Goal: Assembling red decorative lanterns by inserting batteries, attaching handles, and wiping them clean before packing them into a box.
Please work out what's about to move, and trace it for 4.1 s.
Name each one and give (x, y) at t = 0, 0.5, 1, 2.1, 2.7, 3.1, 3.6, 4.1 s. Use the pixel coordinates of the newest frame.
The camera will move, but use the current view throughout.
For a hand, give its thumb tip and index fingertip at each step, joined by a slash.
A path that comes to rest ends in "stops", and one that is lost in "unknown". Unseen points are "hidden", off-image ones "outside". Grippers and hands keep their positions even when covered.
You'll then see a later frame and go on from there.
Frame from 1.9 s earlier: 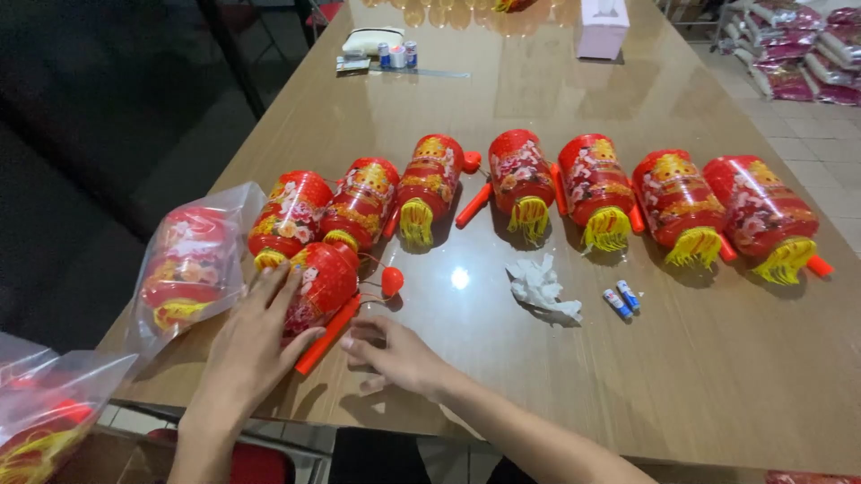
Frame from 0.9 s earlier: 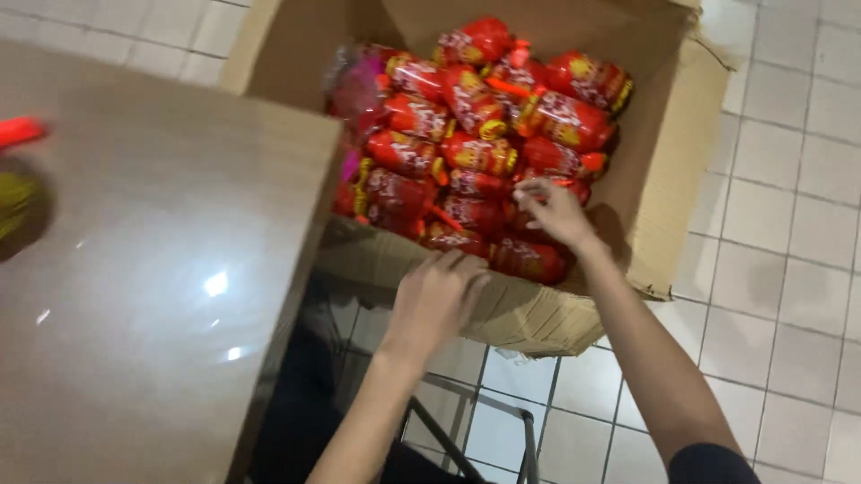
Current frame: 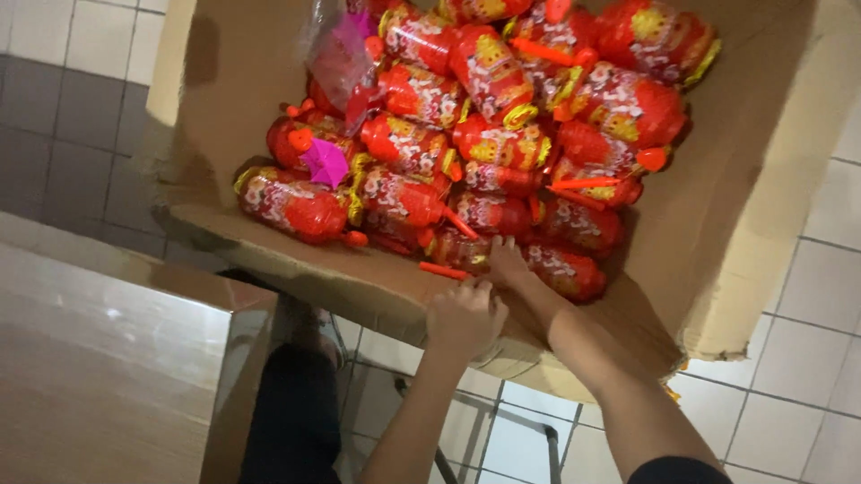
red lantern with yellow tassel: (554, 269) (551, 264) (502, 295) outside outside outside outside outside
left hand: (495, 302)/(483, 293) (497, 300)/(485, 288) (500, 314)/(495, 246) outside outside outside outside outside
right hand: (478, 281)/(498, 242) (487, 273)/(494, 236) (542, 315)/(546, 245) outside outside outside outside outside

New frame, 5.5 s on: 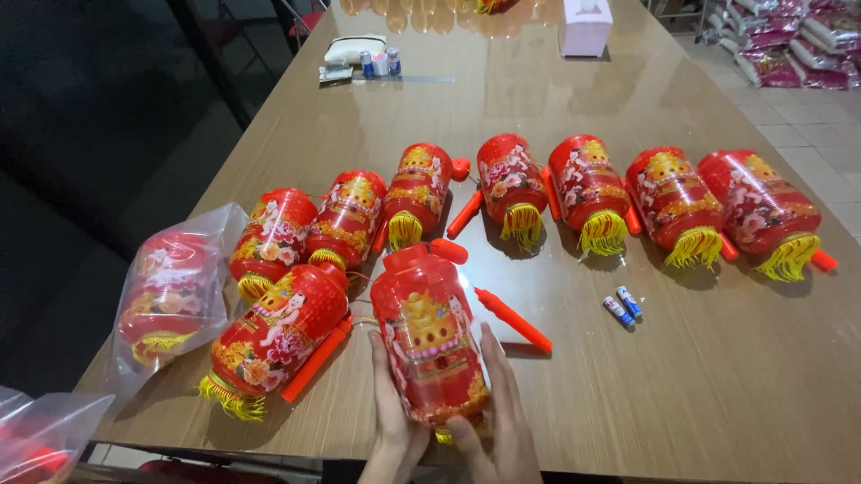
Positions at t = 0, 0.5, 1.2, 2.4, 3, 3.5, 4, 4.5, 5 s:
red lantern with yellow tassel: (429, 336) (476, 378) (479, 375) (473, 347) (483, 361) (494, 376) (477, 352) (484, 376) (482, 390)
crumpled white tissue: hidden (489, 294) (509, 319) (552, 391) hidden hidden (538, 397) (558, 373) (579, 346)
left hand: (371, 337)/(418, 307) (432, 368)/(445, 325) (448, 362)/(467, 317) (419, 345)/(457, 329) (435, 349)/(468, 337) (469, 371)/(453, 307) (440, 349)/(423, 294) (461, 378)/(458, 317) (479, 438)/(443, 312)
right hand: (452, 406)/(484, 329) (500, 380)/(487, 287) (501, 393)/(498, 300) (595, 445)/(537, 322) (538, 378)/(520, 359) (545, 308)/(513, 267) (529, 394)/(528, 352) (527, 343)/(525, 284) (616, 345)/(557, 324)

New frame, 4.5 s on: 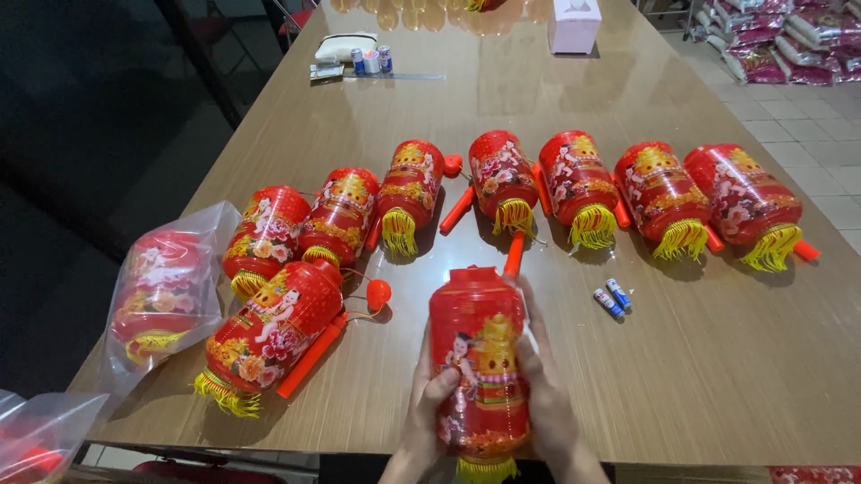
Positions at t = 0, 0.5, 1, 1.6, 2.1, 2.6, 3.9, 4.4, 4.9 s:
red lantern with yellow tassel: (479, 366) (477, 378) (493, 394) (472, 398) (487, 409) (488, 417) (435, 402) (419, 384) (403, 366)
red tube lantern handle: (514, 255) (514, 255) (514, 255) (514, 255) (515, 303) hidden hidden (497, 303) (499, 313)
crumpled white tissue: (551, 363) (572, 337) (521, 334) (574, 342) (484, 315) (494, 317) hidden (493, 305) (499, 307)
left hand: (456, 367)/(453, 310) (474, 424)/(438, 303) (500, 446)/(476, 319) (468, 450)/(435, 324) (459, 464)/(459, 333) (475, 468)/(462, 341) (381, 441)/(385, 361) unknown
right hand: (520, 332)/(518, 276) (607, 335)/(550, 316) (526, 346)/(505, 359) (618, 318)/(572, 308) (537, 282)/(490, 318) (518, 275)/(500, 304) (519, 318)/(457, 313) (475, 302)/(478, 318) (503, 282)/(482, 292)

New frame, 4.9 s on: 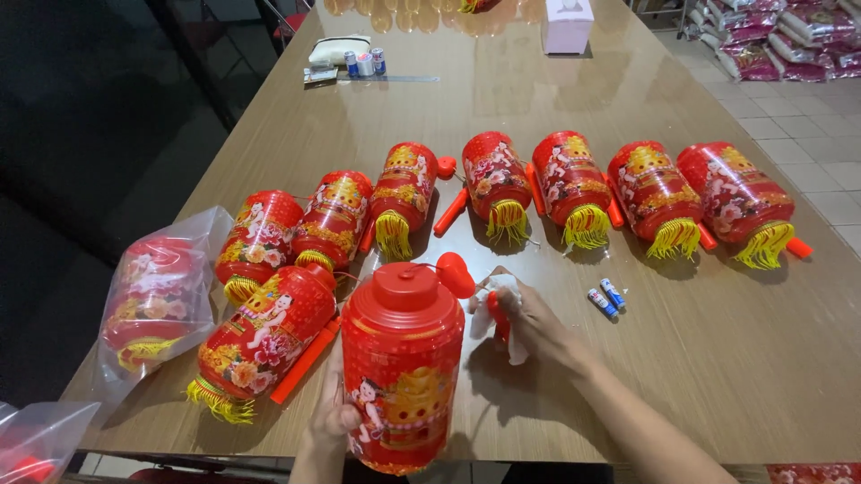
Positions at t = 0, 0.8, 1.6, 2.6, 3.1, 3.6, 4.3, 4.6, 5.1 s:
red lantern with yellow tassel: (401, 370) (423, 351) (393, 347) stops
red tube lantern handle: (498, 316) (535, 276) (520, 298) (497, 289) (502, 282) (511, 265) (506, 274) (495, 280) (511, 272)
crumpled white tissue: (498, 309) (558, 259) (541, 268) (526, 287) (543, 279) (616, 248) (561, 270) (538, 288) (584, 268)
left hand: outside/(389, 430) (422, 415)/(455, 300) (508, 295)/(504, 284) (483, 295)/(495, 284) (481, 288)/(489, 266) (477, 273)/(479, 256) (476, 269)/(483, 269) (483, 275)/(486, 268) (475, 265)/(481, 269)
right hand: (501, 284)/(481, 294) (541, 252)/(533, 256) (511, 257)/(510, 271) (504, 291)/(502, 283) (515, 273)/(520, 278) (609, 244)/(580, 247) (523, 282)/(525, 260) (513, 297)/(499, 264) (568, 295)/(564, 224)

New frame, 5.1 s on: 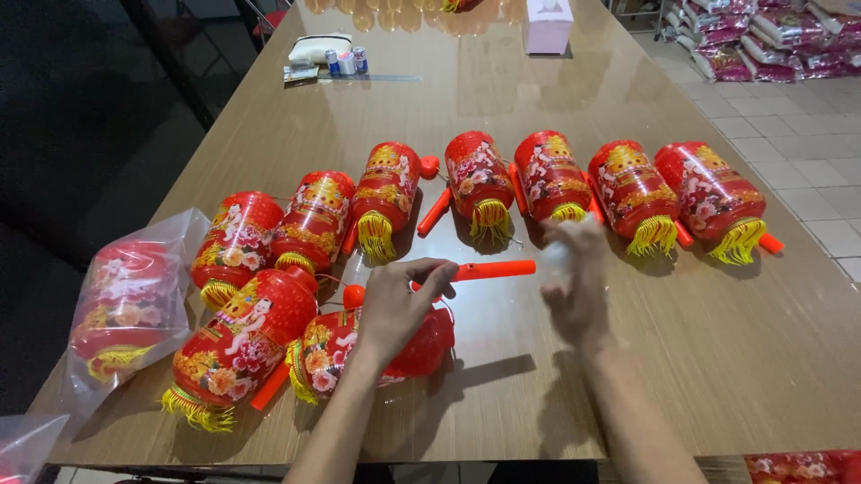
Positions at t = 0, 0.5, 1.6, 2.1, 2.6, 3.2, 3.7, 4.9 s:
red tube lantern handle: (487, 270) (471, 265) (453, 284) (475, 259) (481, 264) (491, 283) (483, 266) (487, 264)
crumpled white tissue: (556, 265) (511, 262) (488, 288) (546, 237) (510, 274) stops
left hand: (452, 263)/(459, 267) (445, 260)/(457, 269) (465, 291)/(464, 271) (450, 273)/(447, 252) (450, 274)/(451, 255) (458, 267)/(452, 286) (442, 255)/(441, 288) (443, 259)/(448, 280)
right hand: (544, 292)/(541, 221) (506, 272)/(495, 256) (470, 299)/(470, 264) (534, 243)/(551, 232) (509, 277)/(502, 246) (525, 263)/(523, 301) (515, 267)/(517, 257) (509, 265)/(504, 248)

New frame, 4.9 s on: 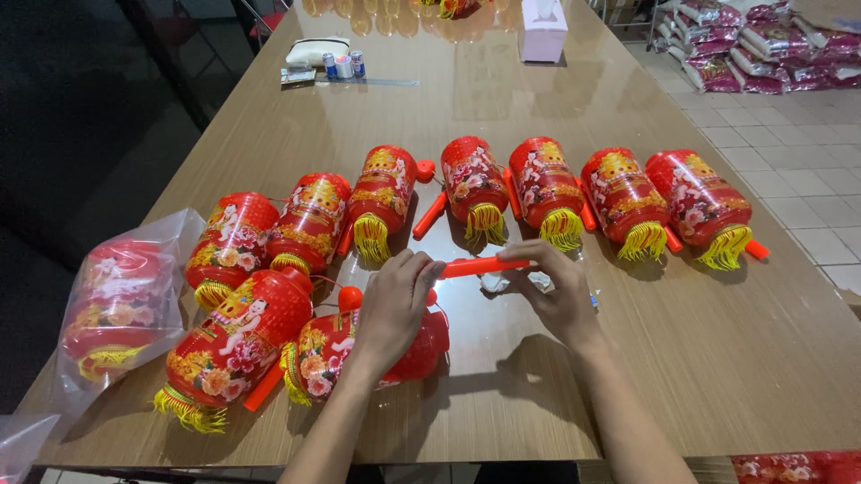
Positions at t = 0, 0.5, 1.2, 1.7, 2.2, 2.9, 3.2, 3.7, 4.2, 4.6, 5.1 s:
red tube lantern handle: (482, 266) (483, 269) (493, 244) (448, 265) (425, 253) (457, 269) (462, 273) (457, 268) (467, 273) stops
blue and white battery: (576, 302) (576, 302) (576, 302) (576, 302) (576, 302) (522, 252) (484, 254) hidden hidden hidden hidden
blue and white battery: (588, 297) (588, 297) (588, 297) (588, 297) (588, 297) (586, 296) (585, 296) (584, 295) (501, 236) (474, 251) (471, 263)
left hand: (438, 261)/(442, 282) (440, 259)/(444, 283) (473, 293)/(461, 250) (446, 265)/(450, 264) (423, 249)/(429, 250) (453, 281)/(461, 259) (456, 286)/(464, 262) (453, 284)/(461, 262) (462, 290)/(468, 268) stops
right hand: (503, 268)/(498, 251) (500, 272)/(497, 254) (491, 283)/(515, 273) (498, 279)/(502, 266) (488, 300)/(480, 283) (537, 246)/(537, 227) (492, 253)/(495, 238) (576, 296)/(576, 279) (502, 245)/(514, 217) (473, 261)/(471, 234) (461, 293)/(459, 260)

